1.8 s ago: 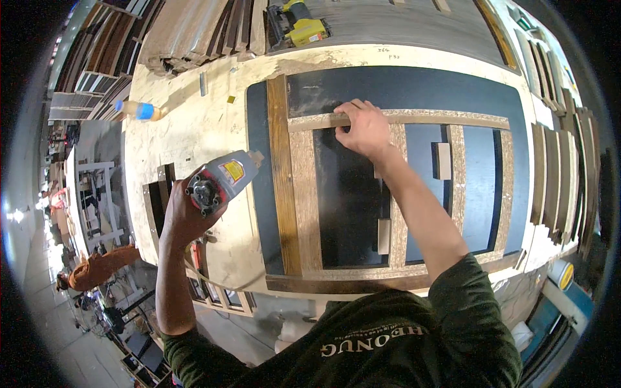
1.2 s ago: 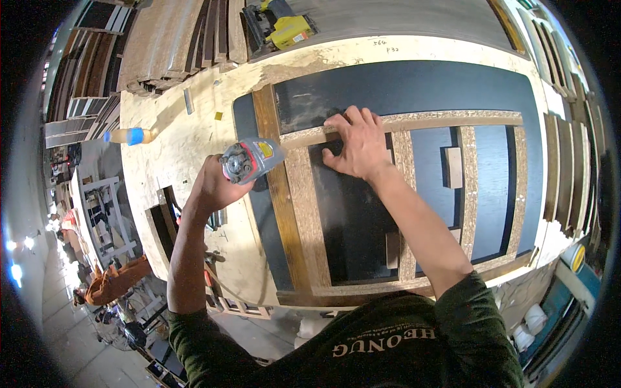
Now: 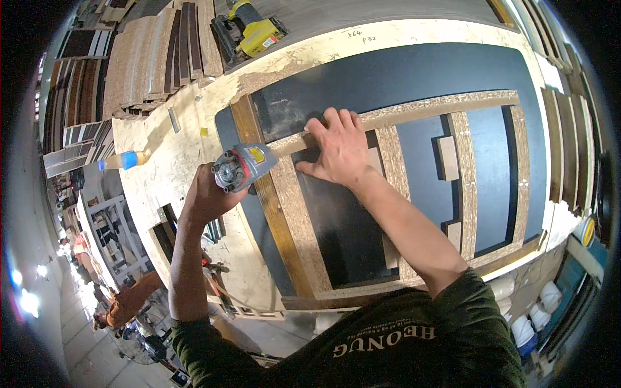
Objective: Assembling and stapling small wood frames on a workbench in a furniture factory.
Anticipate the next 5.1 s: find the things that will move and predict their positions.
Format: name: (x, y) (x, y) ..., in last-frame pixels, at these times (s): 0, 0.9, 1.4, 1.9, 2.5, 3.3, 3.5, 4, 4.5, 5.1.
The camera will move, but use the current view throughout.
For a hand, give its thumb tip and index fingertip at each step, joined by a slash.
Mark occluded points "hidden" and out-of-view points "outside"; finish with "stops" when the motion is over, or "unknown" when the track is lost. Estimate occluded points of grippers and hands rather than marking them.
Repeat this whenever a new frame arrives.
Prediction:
gray and red pneumatic staple gun: (241, 168) (249, 166) (235, 273) (299, 321) (337, 161) (326, 142) (325, 142) (334, 136) (340, 133) (374, 201)
left hand: (245, 185)/(237, 175) (250, 185)/(243, 171) (223, 279)/(227, 267) (315, 331)/(297, 324) (345, 184)/(330, 159) (336, 162)/(322, 149) (331, 157)/(317, 143) (346, 156)/(333, 139) (351, 149)/(339, 137) (389, 225)/(380, 202)
right hand: (304, 163)/(314, 129) (303, 165)/(311, 132) (306, 153)/(307, 119) (396, 124)/(391, 93) (392, 133)/(398, 106) (395, 133)/(402, 106) (393, 133)/(400, 106) (392, 132)/(400, 106) (393, 134)/(400, 105) (450, 120)/(450, 90)

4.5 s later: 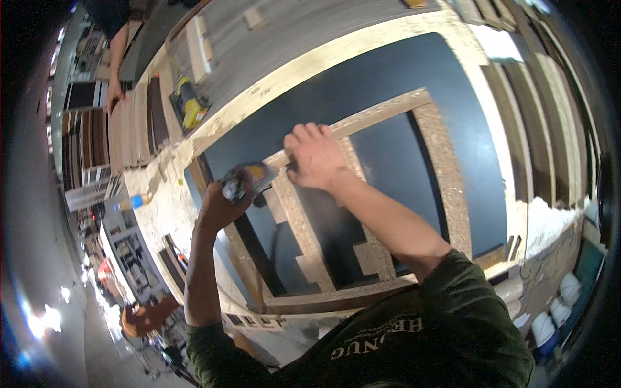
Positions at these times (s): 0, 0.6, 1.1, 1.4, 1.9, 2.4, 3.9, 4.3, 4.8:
gray and red pneumatic staple gun: (243, 182) (239, 234) (277, 166) (286, 151) (286, 151) (288, 147) (299, 316) (300, 326) (351, 296)
left hand: (252, 193)/(244, 184) (256, 250)/(250, 234) (288, 188)/(276, 175) (296, 170)/(287, 156) (295, 170)/(286, 160) (295, 167)/(288, 151) (308, 319)/(294, 310) (316, 334)/(302, 333) (350, 315)/(337, 288)
right hand: (292, 171)/(294, 145) (351, 143)/(347, 113) (350, 146)/(351, 115) (348, 148)/(350, 116) (349, 145)/(351, 116) (349, 144)/(350, 114) (388, 267)/(380, 232) (401, 279)/(393, 253) (401, 278)/(387, 255)

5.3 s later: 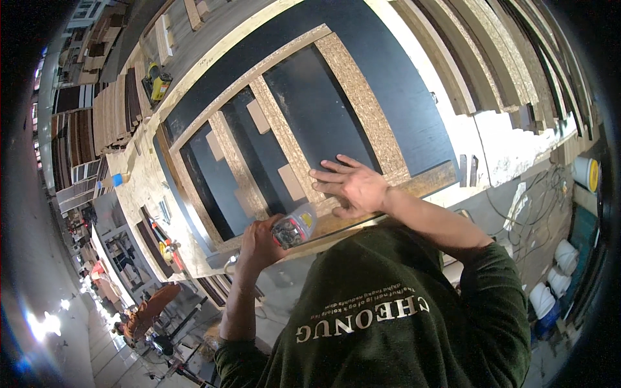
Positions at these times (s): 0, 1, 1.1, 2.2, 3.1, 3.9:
gray and red pneumatic staple gun: (294, 228) (295, 227) (295, 227) (224, 255) (245, 236) (246, 231)
left hand: (295, 245)/(283, 219) (296, 243)/(284, 220) (296, 243)/(284, 219) (238, 265)/(224, 253) (249, 247)/(242, 236) (246, 245)/(242, 233)

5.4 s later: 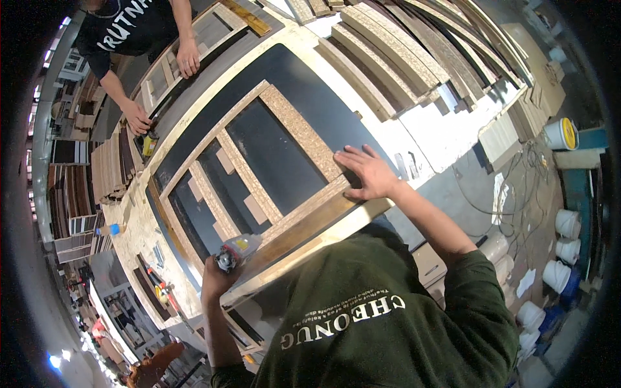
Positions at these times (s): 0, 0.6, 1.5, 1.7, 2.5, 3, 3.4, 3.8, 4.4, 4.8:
gray and red pneumatic staple gun: (235, 253) (284, 219) (302, 215) (310, 209) (313, 209) (313, 210) (314, 210) (309, 209) (305, 203) (306, 208)
left hand: (243, 264)/(233, 260) (293, 234)/(275, 214) (311, 225)/(293, 217) (318, 221)/(298, 210) (319, 220)/(302, 207) (318, 222)/(302, 210) (318, 222)/(303, 209) (316, 221)/(299, 210) (309, 217)/(299, 203) (309, 220)/(301, 205)
right hand: (348, 188)/(338, 154) (313, 176)/(306, 135) (349, 191)/(344, 174) (350, 190)/(345, 177) (349, 191)/(345, 178) (349, 190)/(345, 181) (349, 190)/(342, 176) (345, 193)/(330, 172) stops

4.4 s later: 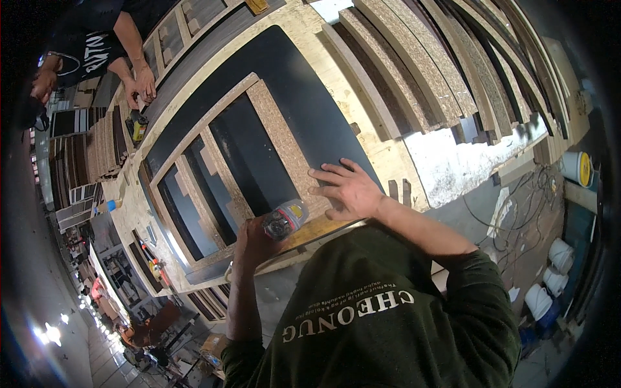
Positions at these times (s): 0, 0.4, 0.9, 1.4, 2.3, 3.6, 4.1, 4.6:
gray and red pneumatic staple gun: (284, 220) (285, 225) (285, 228) (290, 225) (304, 229) (284, 254) stops
left hand: (287, 236)/(278, 220) (286, 239)/(281, 221) (284, 241)/(278, 221) (292, 239)/(282, 217) (304, 244)/(287, 220) (292, 260)/(283, 250) (292, 264)/(279, 253) (290, 262)/(278, 258)
right hand: (332, 211)/(318, 190) (332, 210)/(316, 190) (331, 211)/(317, 191) (331, 210)/(314, 184) (330, 212)/(314, 180) (273, 95)/(271, 84) (271, 97)/(270, 87) (268, 98)/(264, 70)

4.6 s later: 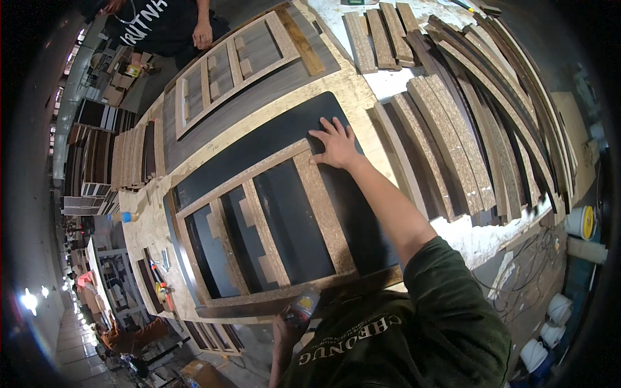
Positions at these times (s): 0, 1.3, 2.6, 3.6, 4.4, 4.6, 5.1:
gray and red pneumatic staple gun: (301, 309) (265, 155) (267, 154) (270, 153) stops
left hand: (309, 316)/(298, 311) (269, 168)/(266, 161) (270, 167)/(265, 161) (272, 168)/(269, 162) (272, 165)/(266, 159) stops
right hand: (312, 164)/(311, 134) (312, 166)/(306, 142) (313, 166)/(313, 152) (311, 165)/(307, 141) unknown

